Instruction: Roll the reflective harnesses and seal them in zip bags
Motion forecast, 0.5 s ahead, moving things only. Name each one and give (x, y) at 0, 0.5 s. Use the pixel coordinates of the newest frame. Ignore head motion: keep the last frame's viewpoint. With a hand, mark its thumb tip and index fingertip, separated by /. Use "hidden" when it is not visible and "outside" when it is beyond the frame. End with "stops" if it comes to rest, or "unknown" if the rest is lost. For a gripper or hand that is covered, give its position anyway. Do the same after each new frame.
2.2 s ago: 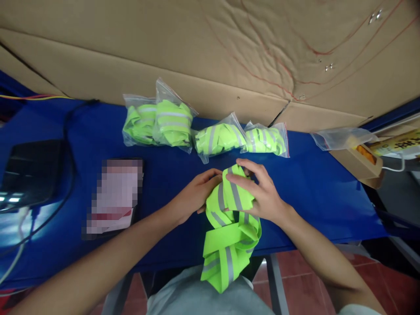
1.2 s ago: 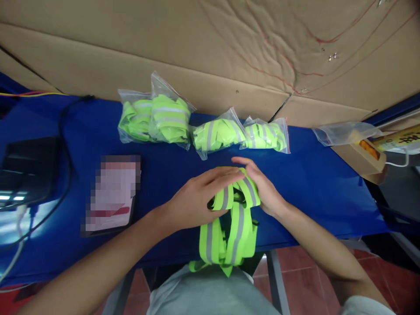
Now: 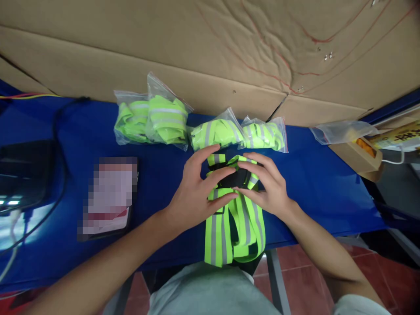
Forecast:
left hand: (233, 192)/(230, 169) (225, 187)/(226, 178)
right hand: (237, 189)/(238, 164) (238, 182)/(223, 167)

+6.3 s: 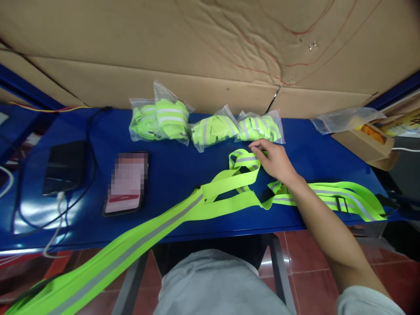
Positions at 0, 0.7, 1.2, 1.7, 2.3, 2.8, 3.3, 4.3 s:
neon green reflective harness: (236, 186) (236, 146) (261, 127) (246, 138) (233, 148) (238, 130) (219, 130) (250, 157)
right hand: (251, 149)/(249, 149) (284, 86)/(277, 96) (311, 15)/(295, 57) (277, 79)/(270, 112) (291, 97)/(284, 127) (280, 72)/(271, 82) (230, 123)/(220, 68) (267, 82)/(271, 103)

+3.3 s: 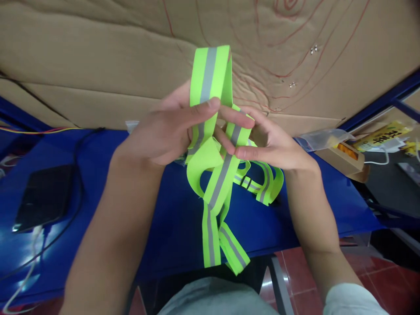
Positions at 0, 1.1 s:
neon green reflective harness: (223, 162) (248, 180)
left hand: (221, 101)/(236, 83) (245, 215)/(246, 204)
right hand: (234, 158)/(222, 110) (260, 118)/(264, 134)

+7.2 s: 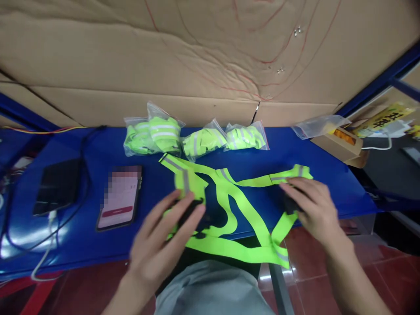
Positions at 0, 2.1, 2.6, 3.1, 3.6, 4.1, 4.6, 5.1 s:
neon green reflective harness: (240, 206) (246, 135) (218, 144) (209, 148) (206, 147) (205, 156) (216, 147) (202, 134)

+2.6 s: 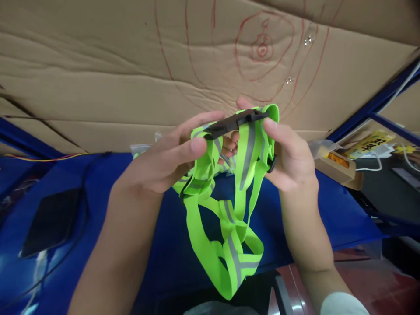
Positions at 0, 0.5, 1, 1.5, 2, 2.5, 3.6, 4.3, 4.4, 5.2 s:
neon green reflective harness: (233, 188) (224, 192) (220, 188) (217, 194) (227, 185) (215, 173) (215, 170) (219, 176) (219, 169) (222, 173)
left hand: (205, 138)/(228, 117) (241, 158)/(231, 143) (225, 142)/(226, 139) (232, 161)/(230, 133) (239, 168)/(241, 148) (219, 139)/(226, 135) (212, 144)/(237, 145) (232, 180)/(226, 119) (230, 183)/(218, 114) (228, 152)/(244, 149)
right hand: (259, 111)/(235, 105) (246, 159)/(235, 112) (230, 144)/(229, 139) (219, 160)/(223, 109) (237, 143)/(238, 131) (234, 164)/(210, 141) (239, 148)/(233, 131) (218, 175)/(213, 144) (220, 166)/(215, 142) (236, 150)/(212, 122)

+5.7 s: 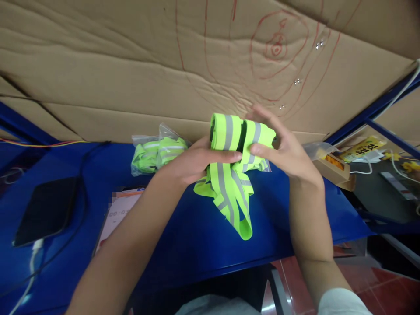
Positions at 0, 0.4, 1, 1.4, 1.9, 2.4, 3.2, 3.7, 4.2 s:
neon green reflective harness: (235, 162) (233, 151) (227, 153) (230, 150) (237, 147) (226, 146) (228, 146) (202, 137) (209, 132)
left hand: (245, 156)/(248, 140) (238, 139)/(246, 138) unknown
right hand: (251, 153)/(246, 108) (234, 143)/(239, 121) (244, 151)/(228, 140) (243, 145)/(233, 128) (244, 136)/(246, 115) (244, 145)/(223, 132) (226, 143)/(227, 139) (215, 153)/(203, 126) (240, 127)/(237, 108)

